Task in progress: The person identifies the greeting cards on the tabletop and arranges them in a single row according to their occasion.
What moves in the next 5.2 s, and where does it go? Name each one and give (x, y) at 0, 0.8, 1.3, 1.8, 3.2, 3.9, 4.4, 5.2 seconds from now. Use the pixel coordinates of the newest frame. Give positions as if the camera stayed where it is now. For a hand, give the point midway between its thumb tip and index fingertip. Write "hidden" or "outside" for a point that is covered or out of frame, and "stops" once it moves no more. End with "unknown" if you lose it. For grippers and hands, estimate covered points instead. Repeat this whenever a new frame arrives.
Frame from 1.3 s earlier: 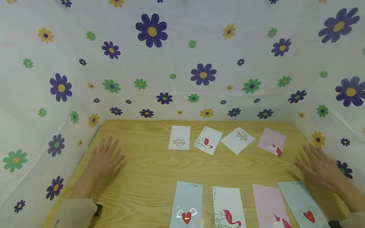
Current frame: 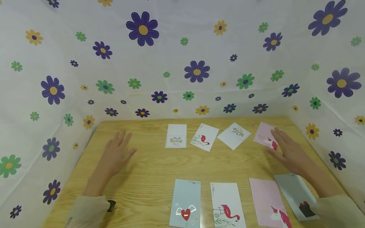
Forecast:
white thank-you card: (176, 136) (176, 136) (176, 136) (176, 136) (176, 136) (175, 138) (170, 141) (163, 148)
left hand: (136, 140) (154, 140) (161, 140) (166, 139) (170, 139) (169, 143) (164, 146) (157, 152)
right hand: (268, 139) (234, 139) (212, 140) (199, 139) (184, 140) (182, 145) (180, 149) (173, 156)

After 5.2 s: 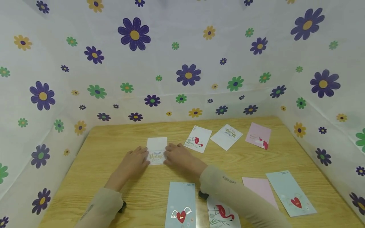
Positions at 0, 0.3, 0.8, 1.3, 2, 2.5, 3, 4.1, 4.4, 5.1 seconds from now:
white thank-you card: (157, 151) (154, 152) (148, 156) (142, 159) (135, 162) (129, 164) (124, 166) (114, 172) stops
left hand: (151, 155) (148, 158) (142, 161) (136, 165) (130, 168) (124, 169) (118, 172) (109, 179) stops
right hand: (167, 159) (164, 161) (158, 165) (152, 167) (145, 169) (140, 172) (136, 175) (126, 182) stops

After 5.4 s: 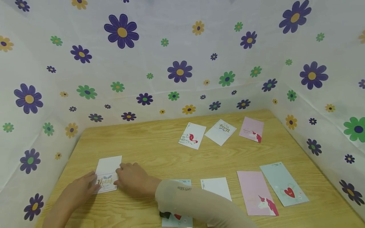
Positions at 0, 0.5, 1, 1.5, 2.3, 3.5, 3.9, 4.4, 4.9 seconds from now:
left hand: (103, 178) (107, 167) (118, 157) (132, 149) (154, 142) (178, 136) (187, 135) (200, 134) (207, 136)
right hand: (121, 177) (127, 165) (138, 154) (149, 148) (173, 138) (215, 129) (224, 129) (229, 128) (229, 129)

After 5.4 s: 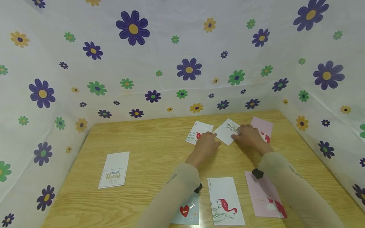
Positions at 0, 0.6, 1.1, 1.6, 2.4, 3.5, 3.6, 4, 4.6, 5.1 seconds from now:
white thank-you card: (228, 132) (228, 134) (228, 136) (227, 136) (229, 136) (234, 140) (234, 140) (234, 135) (223, 132) (213, 132)
left hand: (218, 138) (222, 144) (220, 145) (220, 144) (220, 146) (221, 148) (221, 147) (221, 144) (215, 138) (203, 137)
right hand: (234, 133) (235, 138) (234, 137) (228, 132) (228, 133) (237, 133) (238, 133) (239, 130) (230, 129) (222, 132)

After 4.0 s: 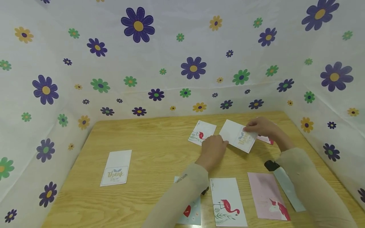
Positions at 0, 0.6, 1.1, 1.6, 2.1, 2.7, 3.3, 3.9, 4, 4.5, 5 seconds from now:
white thank-you card: (238, 136) (227, 132) (216, 132) (206, 136) (193, 139) (185, 145) (172, 149) (165, 154) (163, 154) (154, 158) (149, 161)
left hand: (224, 144) (218, 138) (206, 137) (197, 137) (185, 138) (175, 143) (164, 148) (157, 153) (155, 154) (147, 159) (141, 162)
right hand: (242, 130) (234, 129) (225, 132) (215, 138) (203, 141) (195, 147) (183, 151) (177, 156) (176, 156) (167, 159) (161, 163)

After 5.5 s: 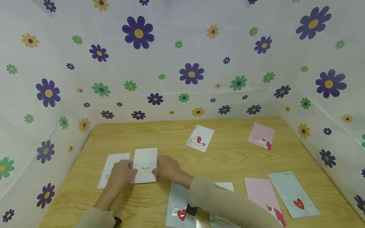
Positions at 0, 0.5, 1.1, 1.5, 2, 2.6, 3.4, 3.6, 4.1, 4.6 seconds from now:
left hand: (137, 169) (137, 170) (136, 173) (136, 172) (135, 172) (136, 171) (135, 166) (136, 165) (147, 164) (164, 173)
right hand: (157, 168) (156, 170) (153, 169) (152, 169) (151, 168) (151, 168) (157, 164) (162, 159) (177, 159) (186, 167)

